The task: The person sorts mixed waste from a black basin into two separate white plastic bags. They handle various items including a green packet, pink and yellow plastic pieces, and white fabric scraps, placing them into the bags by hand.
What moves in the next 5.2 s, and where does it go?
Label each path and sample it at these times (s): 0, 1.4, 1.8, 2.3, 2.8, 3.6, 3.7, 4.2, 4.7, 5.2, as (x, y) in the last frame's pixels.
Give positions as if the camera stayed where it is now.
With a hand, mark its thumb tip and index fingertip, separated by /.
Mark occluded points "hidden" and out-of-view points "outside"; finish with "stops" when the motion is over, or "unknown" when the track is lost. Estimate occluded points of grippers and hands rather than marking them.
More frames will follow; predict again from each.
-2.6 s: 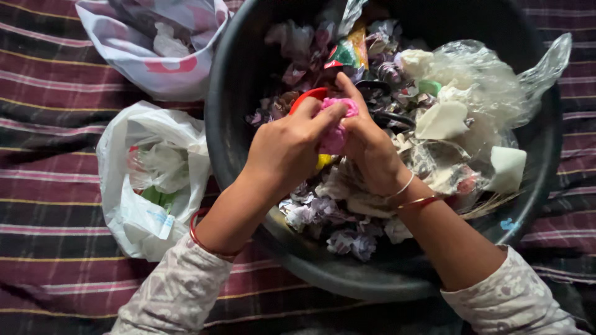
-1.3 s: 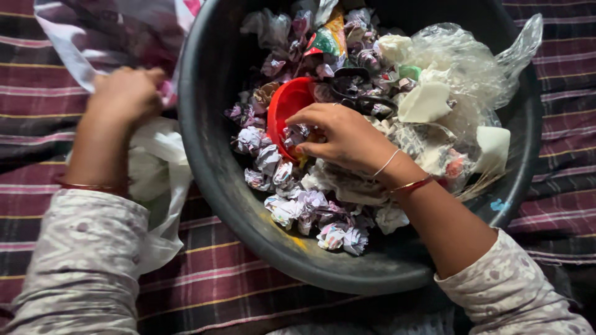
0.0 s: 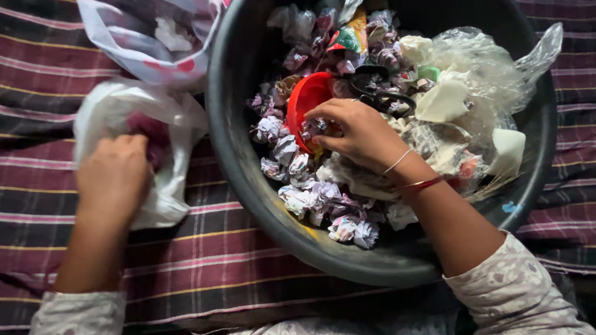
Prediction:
crumpled pink plastic: (149, 135) (149, 135) (170, 163) (159, 145) (150, 131) (135, 154) stops
white plastic bag: (140, 152) (153, 178) (166, 183) (142, 165) (130, 160) (123, 180) stops
crumpled paper ball: (315, 128) (312, 126) (311, 127) (311, 128) (311, 129) (313, 128) (313, 124) (319, 115) (319, 114) outside
left hand: (142, 155)/(138, 155) (168, 201)/(169, 204) (177, 188)/(172, 170) (174, 183)/(158, 142) (163, 158)/(154, 130) (174, 113)/(188, 117) (246, 109)/(248, 104) (308, 135)/(322, 94) (307, 117)/(308, 109) (215, 38)/(137, 6)
right hand: (316, 142)/(309, 119) (313, 138)/(307, 116) (313, 138)/(307, 117) (314, 140)/(307, 118) (313, 141)/(306, 119) (314, 138)/(306, 113) (315, 132)/(306, 104) (325, 114)/(323, 79) (331, 104)/(318, 84) (305, 151)/(294, 130)

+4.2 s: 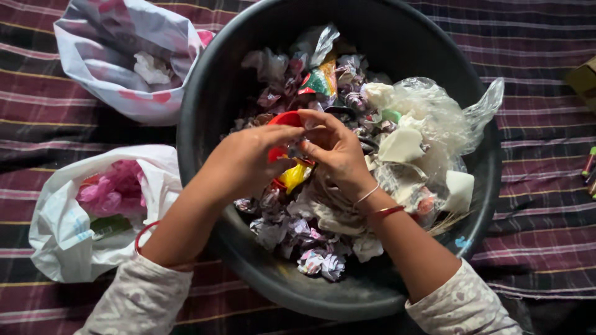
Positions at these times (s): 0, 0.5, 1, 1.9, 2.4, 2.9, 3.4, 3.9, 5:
crumpled paper ball: (296, 147) (296, 146) (131, 36) (120, 67) stops
small white paper scrap: hidden hidden hidden (292, 146) (296, 144) (296, 143) (286, 130) hidden (221, 76)
left hand: (287, 165)/(300, 128) (286, 148)/(287, 140) (203, 77)/(132, 48) (284, 157)/(292, 134) (285, 153)/(294, 140) (287, 142)/(294, 137) (280, 134)/(282, 132) (269, 117)/(270, 105) (219, 88)/(221, 66)
right hand: (304, 146)/(302, 114) (308, 136)/(297, 118) (285, 179)/(275, 159) (296, 155)/(288, 129) (297, 148)/(300, 110) (301, 143)/(303, 106) (301, 151)/(296, 127) (300, 157)/(303, 137) (294, 160)/(300, 146)

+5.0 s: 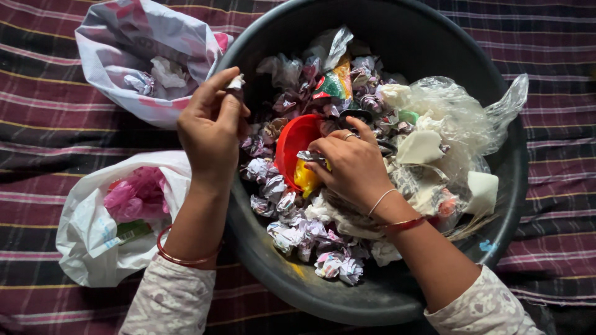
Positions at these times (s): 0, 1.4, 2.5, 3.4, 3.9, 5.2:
small red and white wrapper: (310, 157) (315, 152) (300, 142) (306, 143) (307, 146) (181, 39)
left hand: (234, 95)/(235, 73) (306, 155)/(301, 140) (301, 150)/(298, 139) (297, 154)/(302, 136) (298, 150)/(298, 144) (180, 57)/(172, 41)
right hand: (309, 165)/(315, 151) (308, 157)/(311, 126) (314, 150)/(307, 137) (317, 151)/(307, 132) (308, 154)/(304, 144) (335, 132)/(328, 133)

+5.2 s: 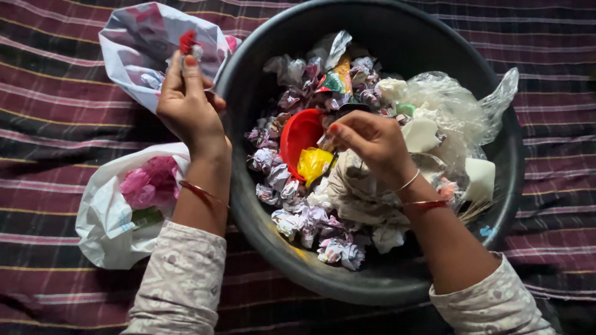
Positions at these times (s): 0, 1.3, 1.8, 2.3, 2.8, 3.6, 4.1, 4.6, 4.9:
small red and white wrapper: (190, 45) (207, 86) stops
beige fabric scrap: (361, 191) (354, 136) (307, 131) (263, 94) (279, 122) (321, 131) (326, 154) (344, 123) (337, 137)
left hand: (190, 59)/(182, 46) (305, 124)/(313, 107) (287, 107)/(293, 89) (230, 85)/(245, 65) (264, 107)/(262, 107) (305, 136)/(310, 120) (321, 156)/(326, 109) (312, 121)/(316, 108) (337, 166)/(335, 117)
right hand: (337, 130)/(331, 132) (402, 119)/(390, 113) (336, 138)/(328, 127) (329, 172)/(316, 134) (323, 152)/(318, 122) (341, 131)/(323, 108) (327, 152)/(302, 135) (347, 140)/(334, 109) (346, 152)/(351, 149)

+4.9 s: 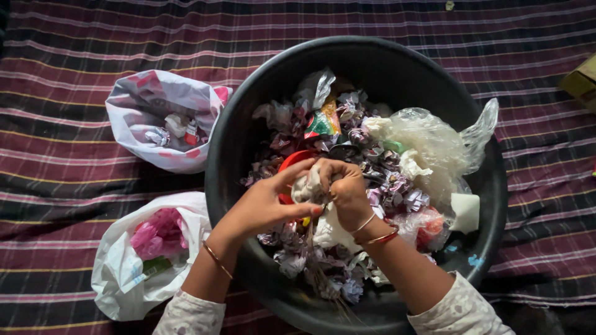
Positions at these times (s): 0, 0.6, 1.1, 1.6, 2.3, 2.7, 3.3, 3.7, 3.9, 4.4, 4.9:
white bag with pink print: (165, 121) (165, 121) (165, 121) (165, 121) (165, 121) (163, 119) (156, 109) (155, 112) (153, 112) (125, 117) (132, 120)
beige fabric scrap: (310, 186) (300, 164) (176, 119) (177, 112) (195, 68) (174, 149) (160, 155) (150, 158) stops
left hand: (314, 212)/(310, 162) (284, 181)/(286, 153) (179, 145)/(164, 130) (163, 142)/(135, 132) (201, 99)/(205, 62) (170, 122)/(160, 104) (199, 137)/(201, 125) (139, 137)/(114, 106) (124, 158)/(80, 121) (96, 137)/(68, 103) (277, 195)/(280, 180)
right hand: (325, 193)/(328, 192) (304, 190)/(305, 137) (310, 175)/(304, 144) (313, 170)/(310, 144) (290, 166)/(280, 142) (195, 139)/(196, 93) (210, 109)/(191, 73) (214, 116)/(195, 99) (210, 117)/(196, 97) (201, 142)/(198, 116) (322, 171)/(314, 155)

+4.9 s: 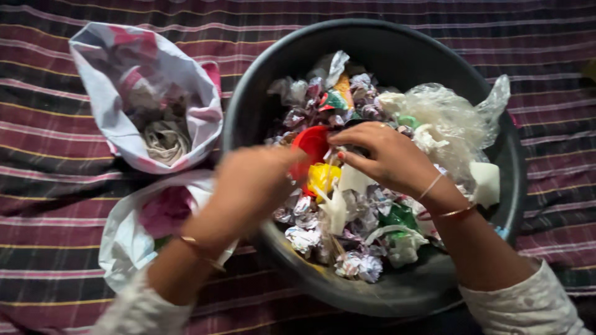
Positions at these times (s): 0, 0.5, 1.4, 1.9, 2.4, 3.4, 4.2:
white foam piece: (355, 177) (367, 165) (345, 138) (345, 138) (347, 139) (346, 134) (330, 123)
left hand: (294, 180)/(297, 165) (372, 175)/(341, 167) (330, 144)/(335, 136) (332, 142)/(341, 137) (336, 159)/(340, 149) (335, 148)/(333, 142) (322, 131)/(324, 119)
right hand: (339, 156)/(331, 141) (374, 159)/(356, 147) (360, 144)/(352, 133) (357, 144)/(351, 133) (352, 144)/(354, 126) (350, 145)/(347, 137) (341, 156)/(336, 135)

